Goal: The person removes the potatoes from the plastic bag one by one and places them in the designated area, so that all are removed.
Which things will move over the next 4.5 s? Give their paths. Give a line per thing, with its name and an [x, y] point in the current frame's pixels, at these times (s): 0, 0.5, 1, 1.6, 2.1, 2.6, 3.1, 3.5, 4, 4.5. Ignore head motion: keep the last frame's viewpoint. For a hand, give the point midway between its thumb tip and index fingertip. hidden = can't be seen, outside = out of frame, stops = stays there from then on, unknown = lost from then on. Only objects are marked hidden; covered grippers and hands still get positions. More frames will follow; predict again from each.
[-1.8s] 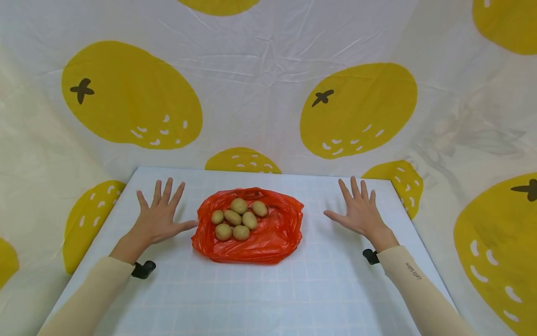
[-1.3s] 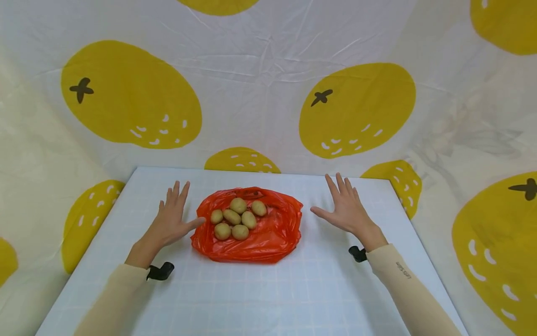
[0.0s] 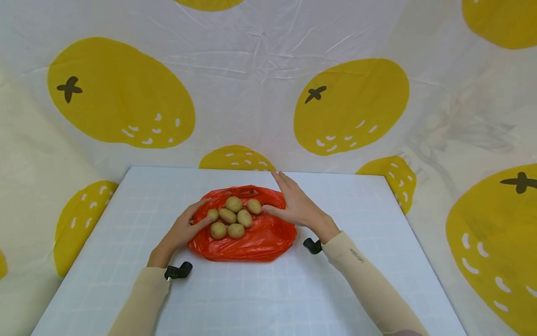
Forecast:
right hand: [266, 189] [247, 192] [241, 196] [246, 202] [248, 204] [250, 206] [249, 208] [249, 209] [249, 207] [249, 205]

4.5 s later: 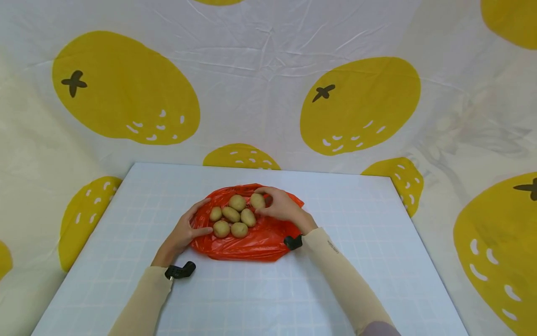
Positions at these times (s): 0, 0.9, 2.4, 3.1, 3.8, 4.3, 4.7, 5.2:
small yellow potato: [258, 202] [273, 190] [311, 200] [307, 203] stops
right hand: [253, 204] [270, 192] [309, 200] [305, 204] [306, 205] [306, 204] [306, 204] [308, 193]

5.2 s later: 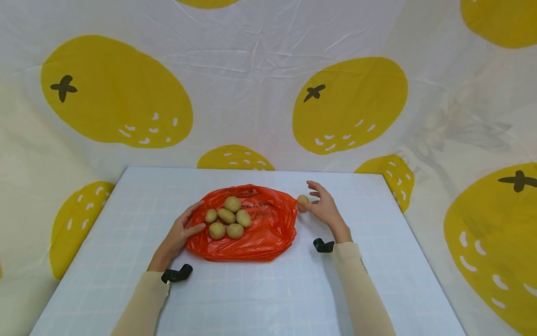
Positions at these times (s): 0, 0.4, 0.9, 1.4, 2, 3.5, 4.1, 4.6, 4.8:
small yellow potato: [243, 218] [243, 218] [243, 218] [243, 218] [243, 218] [243, 219] [246, 216] [252, 204] [253, 202]
right hand: [302, 192] [295, 182] [275, 184] [255, 192] [244, 204] [240, 220] [243, 217] [249, 206] [250, 204]

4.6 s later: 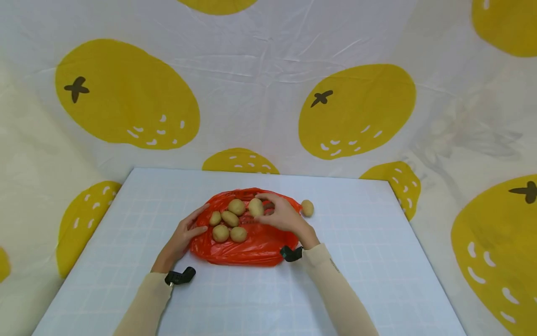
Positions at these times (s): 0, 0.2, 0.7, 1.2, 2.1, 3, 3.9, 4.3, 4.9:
small yellow potato: [256, 208] [257, 206] [278, 202] [298, 197] [321, 205] stops
right hand: [253, 210] [255, 208] [276, 202] [297, 198] [321, 205] [321, 209] [320, 209] [319, 208] [321, 202]

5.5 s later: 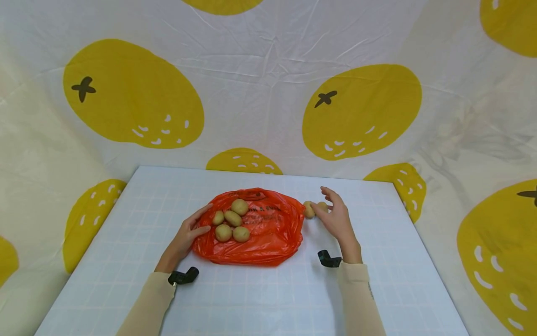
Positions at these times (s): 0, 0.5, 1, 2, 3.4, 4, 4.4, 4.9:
right hand: [316, 196] [306, 190] [288, 184] [252, 198] [238, 207] stops

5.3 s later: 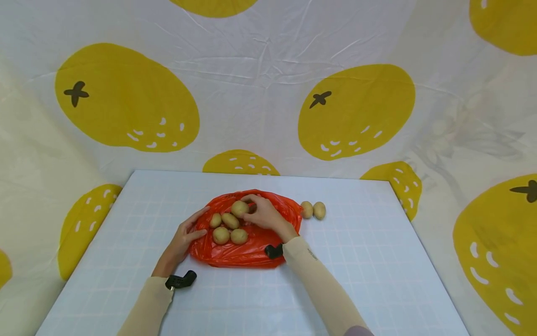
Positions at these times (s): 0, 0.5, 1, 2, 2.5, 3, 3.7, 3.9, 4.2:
round yellow potato: [240, 209] [243, 209] [252, 207] [276, 197] [291, 196] [309, 200] [328, 205] [332, 207] [335, 209]
right hand: [239, 210] [242, 209] [252, 209] [276, 199] [292, 198] [310, 201] [331, 206] [335, 209] [338, 210]

